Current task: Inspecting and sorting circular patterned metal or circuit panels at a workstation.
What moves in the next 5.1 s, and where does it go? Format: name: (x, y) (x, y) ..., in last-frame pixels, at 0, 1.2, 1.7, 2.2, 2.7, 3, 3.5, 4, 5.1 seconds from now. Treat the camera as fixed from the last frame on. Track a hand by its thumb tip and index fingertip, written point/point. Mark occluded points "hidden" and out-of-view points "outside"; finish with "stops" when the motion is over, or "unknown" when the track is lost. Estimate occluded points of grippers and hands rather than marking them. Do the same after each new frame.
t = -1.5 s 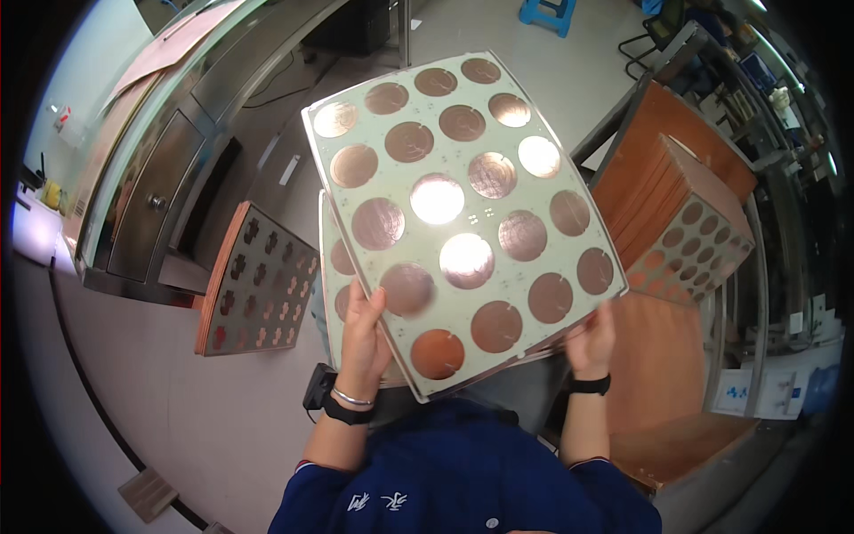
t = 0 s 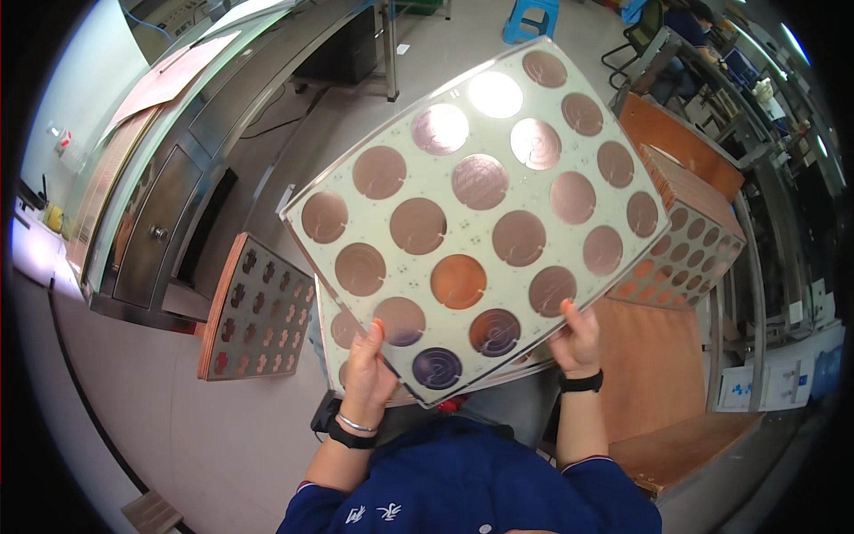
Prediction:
green circuit panel with copper circles: (478, 214) (447, 264) (435, 267) (451, 246) (484, 293) (458, 304) (477, 241) (508, 245) (682, 295)
left hand: (372, 330)/(383, 310) (295, 336)/(302, 322) (278, 328)/(296, 325) (243, 330)/(255, 319) (282, 289)/(279, 264) (301, 320)/(301, 289) (366, 352)/(370, 316) (352, 329)/(360, 289) (376, 325)/(384, 297)
right hand: (587, 302)/(576, 278) (610, 298)/(595, 280) (608, 299)/(592, 291) (622, 283)/(624, 268) (629, 266)/(606, 246) (597, 284)/(577, 270) (608, 290)/(598, 264) (596, 324)/(592, 293) (642, 287)/(665, 294)

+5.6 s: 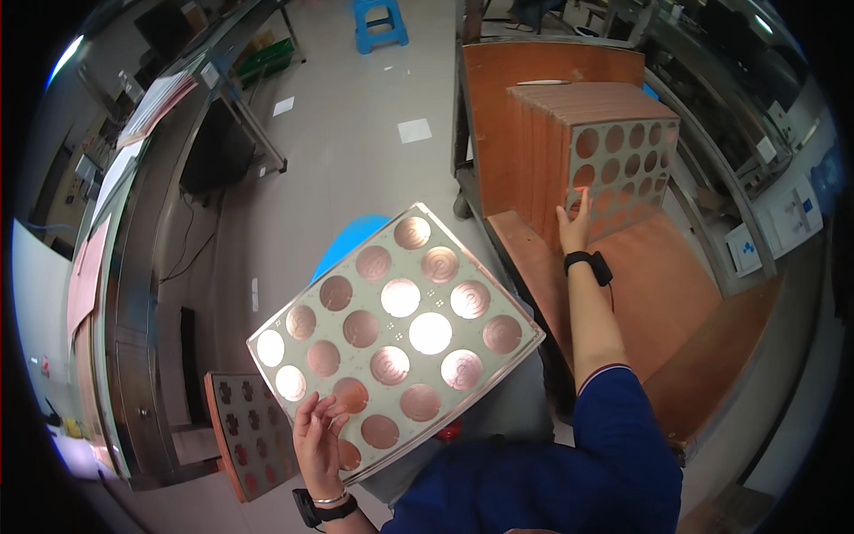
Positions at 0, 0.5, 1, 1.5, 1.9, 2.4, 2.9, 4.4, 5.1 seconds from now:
green circuit panel with copper circles: (390, 340) (390, 340) (383, 350) (375, 346) (378, 333) (406, 365) (391, 353) (387, 259) (377, 312)
left hand: (313, 417)/(313, 395) (270, 437)/(265, 425) (300, 429)/(293, 415) (292, 433)/(282, 418) (273, 438)/(265, 422) (257, 429)/(239, 414) (285, 435)/(281, 412) (286, 429)/(298, 393) (284, 433)/(291, 414)
right hand: (559, 210)/(586, 190) (520, 275)/(516, 248) (474, 319)/(457, 295) (476, 310)/(463, 285) (518, 250)/(510, 230) (586, 237)/(576, 218) (533, 269)/(502, 267) (510, 278)/(487, 267) (564, 268)/(541, 250)

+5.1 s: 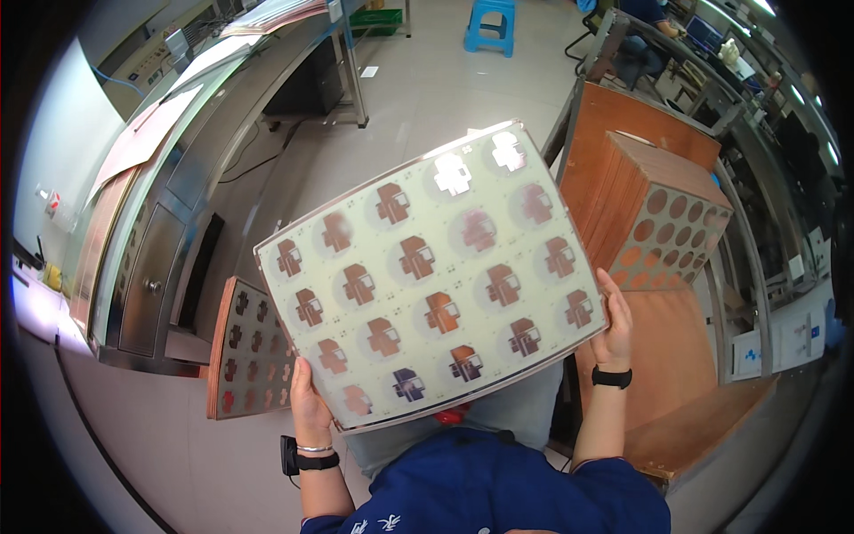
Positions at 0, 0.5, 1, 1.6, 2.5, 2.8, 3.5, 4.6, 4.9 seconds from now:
green circuit panel with copper circles: (434, 278) (436, 300) (457, 309) (427, 277) (413, 220) (458, 210) (689, 327) (666, 240) (666, 240)
green circuit panel with copper circles: (384, 408) (384, 408) (384, 408) (384, 408) (384, 408) (384, 408) (384, 408) (384, 408) (398, 301)
left hand: (300, 358)/(313, 343) (272, 357)/(283, 346) (297, 335)/(286, 312) (321, 355)/(337, 333) (366, 368)/(343, 320) (350, 344)/(334, 300) (347, 344)/(349, 320) (299, 354)/(301, 346) (305, 351)/(312, 345)
right hand: (616, 292)/(601, 273) (599, 289)/(590, 276) (627, 280)/(604, 257) (575, 291)/(563, 288) (523, 364)/(511, 342) (528, 349)/(522, 321) (654, 338)/(658, 331) (538, 308)/(536, 286) (538, 312)/(537, 288)

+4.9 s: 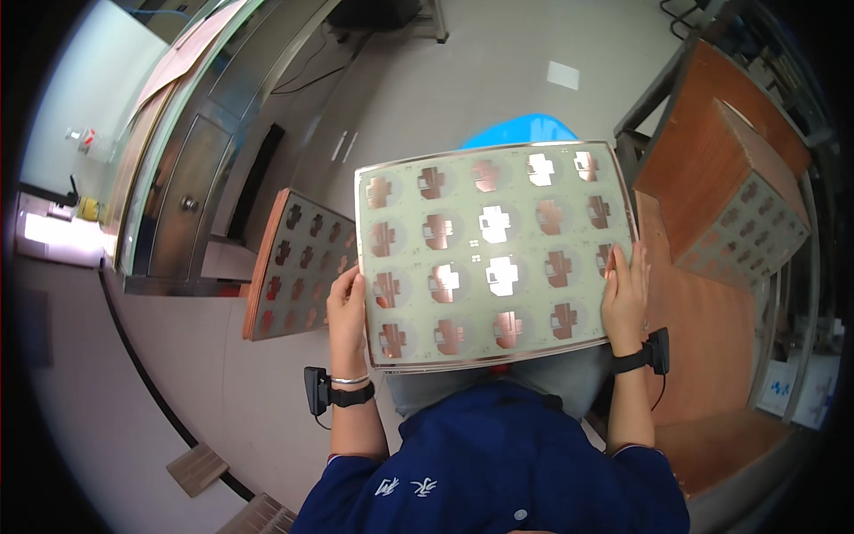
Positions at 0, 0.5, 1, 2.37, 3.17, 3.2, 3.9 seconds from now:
green circuit panel with copper circles: (491, 251) (447, 255) (516, 331) (522, 240) (642, 181) (632, 181) (568, 272)
left hand: (357, 275)/(366, 268) (341, 273)/(351, 262) (323, 271)/(329, 261) (410, 293)/(418, 263) (423, 283)/(427, 248) (420, 281)/(423, 248) (335, 284)/(343, 268)
right hand: (616, 275)/(620, 248) (653, 262)/(660, 238) (709, 269)/(708, 249) (714, 280)/(687, 236) (634, 270)/(634, 231) (641, 270)/(637, 234) (687, 277)/(672, 248)

